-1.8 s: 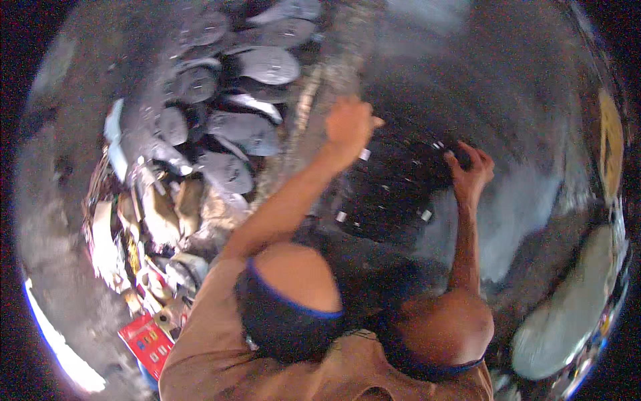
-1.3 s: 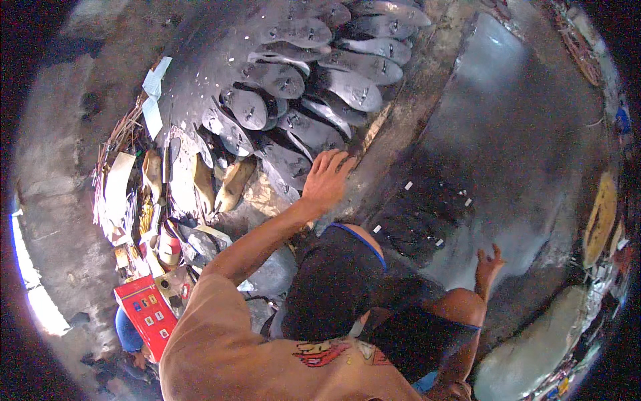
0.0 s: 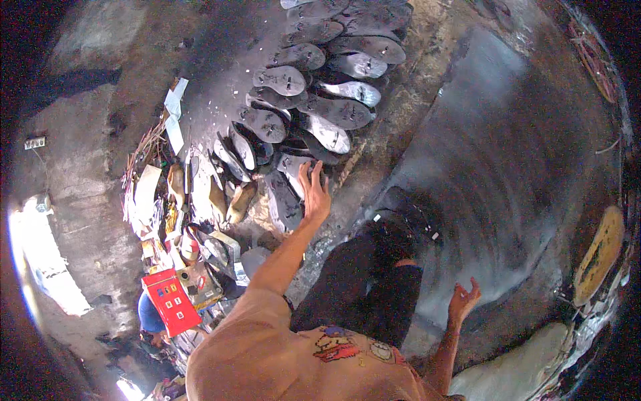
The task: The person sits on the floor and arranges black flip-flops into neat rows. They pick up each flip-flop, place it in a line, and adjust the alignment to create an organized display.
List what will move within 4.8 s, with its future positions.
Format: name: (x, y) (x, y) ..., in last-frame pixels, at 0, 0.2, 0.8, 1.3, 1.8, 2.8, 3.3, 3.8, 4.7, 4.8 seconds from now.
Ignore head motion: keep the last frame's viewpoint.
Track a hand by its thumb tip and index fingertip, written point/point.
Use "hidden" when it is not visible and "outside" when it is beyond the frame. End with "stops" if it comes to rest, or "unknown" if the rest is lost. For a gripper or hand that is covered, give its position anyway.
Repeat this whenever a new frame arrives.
black flip-flop: (298, 175) (289, 177) (433, 181) (432, 196) (435, 194) (430, 193) stops
black flip-flop: hidden hidden hidden hidden hidden hidden (317, 208) (300, 205) (449, 178) (448, 177)
black flip-flop: hidden hidden (308, 203) (308, 203) (308, 203) (304, 213) (263, 231) (268, 227) (277, 217) (277, 217)
left hand: (326, 179)/(318, 160) (298, 189)/(287, 172) (406, 164)/(405, 148) (409, 176)/(407, 166) (409, 178)/(409, 169) (299, 195)/(298, 181) (268, 206)/(260, 199) (289, 199)/(287, 194) (429, 159)/(420, 145) (427, 158)/(419, 145)
right hand: (458, 284)/(472, 277) (463, 273)/(477, 263) (458, 209)/(469, 193) (454, 211)/(465, 202) (456, 214)/(479, 209) (346, 212)/(350, 197) (362, 210)/(365, 190) (362, 199)/(366, 185) (470, 196)/(479, 186) (469, 196)/(478, 187)

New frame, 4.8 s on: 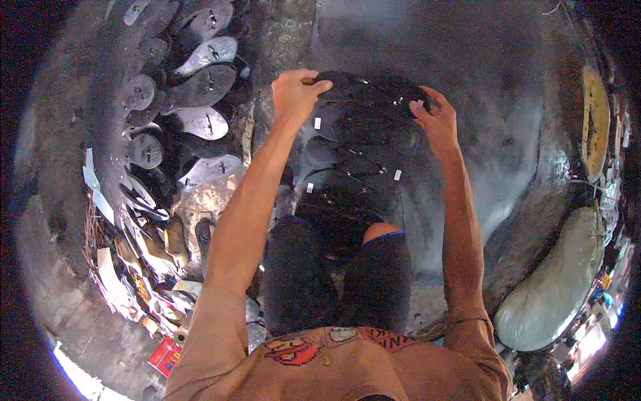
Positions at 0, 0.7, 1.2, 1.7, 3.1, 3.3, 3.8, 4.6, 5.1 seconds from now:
black flip-flop: hidden hidden (288, 178) (344, 184) (383, 69) (382, 69) (376, 65) stops
black flip-flop: hidden hidden hidden hidden hidden hidden (209, 78) (198, 88) (280, 42)
left hand: (331, 83)/(315, 74) (320, 89)/(309, 73) (263, 142)/(256, 134) (322, 123)/(315, 98) (336, 59)/(338, 43) (342, 65)/(353, 49) (244, 166)/(231, 144) (226, 129)/(219, 109) (244, 67)/(225, 53)
right hand: (412, 104)/(418, 88) (431, 103)/(463, 86) (359, 144)/(353, 130) (394, 169)/(395, 136) (412, 76)/(427, 59) (406, 76)/(418, 57) (343, 93)/(365, 48) (244, 75)/(220, 72) (351, 34)/(350, 17)

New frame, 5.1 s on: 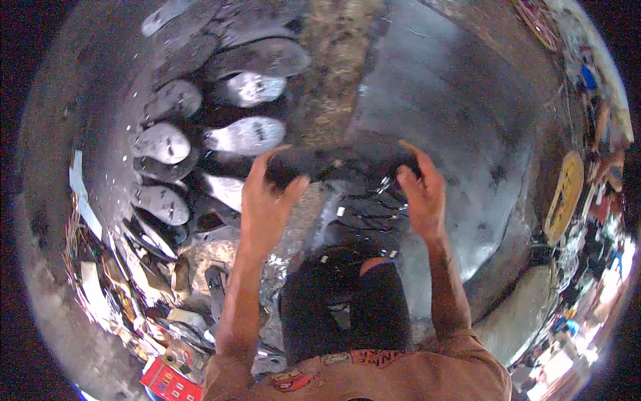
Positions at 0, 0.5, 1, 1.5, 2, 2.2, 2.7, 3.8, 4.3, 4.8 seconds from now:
black flip-flop: (340, 163) (407, 135) stops
black flip-flop: hidden hidden hidden hidden hidden hidden (223, 50) (409, 117) (415, 114) (415, 114)
black flip-flop: hidden hidden hidden hidden hidden hidden hidden hidden (250, 133) (325, 127)
left hand: (303, 178)/(280, 149) (387, 122)/(373, 108) (367, 127)/(358, 110) (382, 148)/(396, 125) (354, 149)/(346, 115) (298, 135)/(278, 98) (236, 49)/(230, 26) (376, 106)/(368, 95) (333, 121)/(316, 88) (328, 130)/(328, 105)
right hand: (398, 169)/(399, 145) (436, 147)/(440, 138) (426, 152)/(430, 142) (426, 157)/(440, 136) (368, 186)/(382, 183) (368, 185)/(382, 181) (389, 185)/(393, 178) (435, 129)/(441, 118) (466, 143)/(486, 139) (441, 157)/(449, 137)

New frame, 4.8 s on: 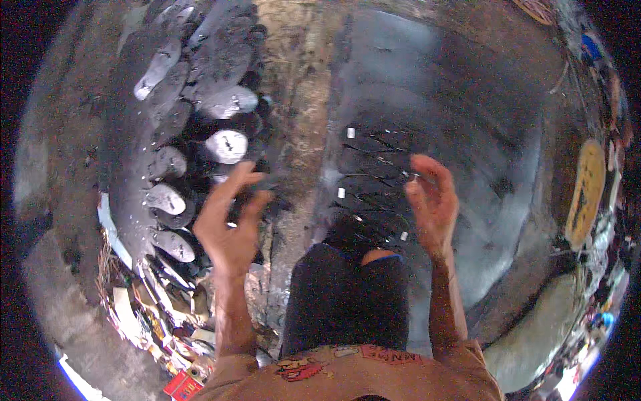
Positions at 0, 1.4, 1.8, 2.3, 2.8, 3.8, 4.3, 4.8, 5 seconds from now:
black flip-flop: (250, 195) (392, 115) (389, 109) stops
black flip-flop: hidden hidden hidden hidden (213, 238) (410, 65) (392, 84) (385, 78) (385, 78)
left hand: (262, 192)/(255, 172) (356, 106)/(344, 93) (262, 119)/(225, 98) (265, 71)/(251, 47) (243, 258)/(219, 244) (364, 60)/(358, 49) (346, 80)/(340, 70) (193, 181)/(184, 167) (174, 256)/(164, 250)
right hand: (405, 189)/(417, 164) (428, 124)/(441, 109) (461, 152)/(476, 144) (453, 196)/(461, 181) (447, 204)/(460, 191) (445, 78)/(451, 70) (421, 93)/(435, 82) (450, 119)/(455, 115) (457, 120)/(460, 120)

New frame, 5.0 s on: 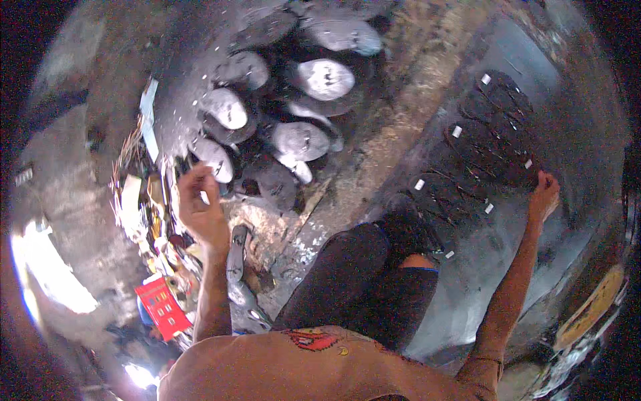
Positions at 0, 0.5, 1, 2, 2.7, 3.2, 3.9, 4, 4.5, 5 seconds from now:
black flip-flop: hidden hidden (370, 182) (494, 144) (514, 83) (520, 85) stops
black flip-flop: hidden hidden hidden hidden hidden hidden (489, 188) (506, 168) (540, 111) (551, 63)
left hand: (215, 180)/(207, 169) (325, 176)/(300, 145) (353, 208)/(373, 194) (460, 117)/(459, 112) (489, 56)/(475, 42) (485, 65)/(475, 38) (450, 221)/(486, 199) (484, 201)/(517, 184) (514, 85)/(508, 72) (502, 41)/(513, 33)
right hand: (541, 173)/(543, 174) (579, 149)/(579, 137) (457, 209)/(468, 182) (548, 165)/(544, 150) (541, 106)/(546, 104) (538, 139)/(549, 133) (510, 212)/(500, 210) (526, 203)/(513, 197) (508, 190)/(517, 161) (566, 96)/(563, 93)

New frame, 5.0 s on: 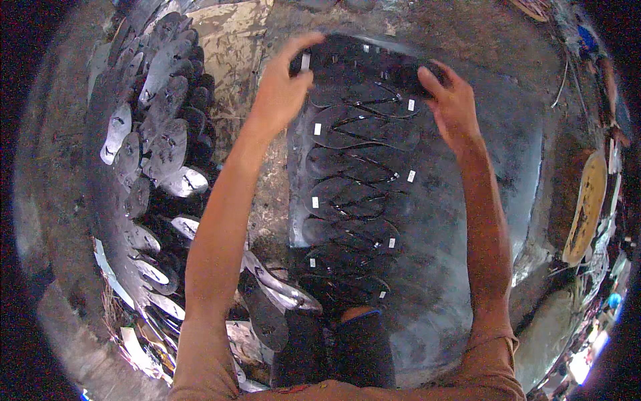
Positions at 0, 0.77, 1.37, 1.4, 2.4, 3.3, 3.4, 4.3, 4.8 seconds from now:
black flip-flop: (366, 63) (369, 62) (353, 85) (353, 85) hidden hidden hidden hidden hidden
black flip-flop: (280, 286) (280, 286) (280, 286) (280, 286) (294, 316) (389, 379) (387, 375) (391, 359) (389, 370)
left hand: (308, 79)/(318, 58) (333, 71)/(328, 47) (310, 156)/(299, 122) (295, 195)/(287, 164) (287, 317)/(292, 313) (368, 381)/(366, 366) (368, 374)/(363, 363) (363, 353)/(351, 349) (333, 360)/(318, 355)
right hand: (421, 71)/(422, 65) (413, 73)/(422, 60) (401, 142)/(417, 120) (393, 186)/(408, 165) (410, 292)/(423, 273) (427, 367)/(435, 352) (422, 365)/(430, 350) (416, 348)/(422, 338) (444, 331)/(461, 327)

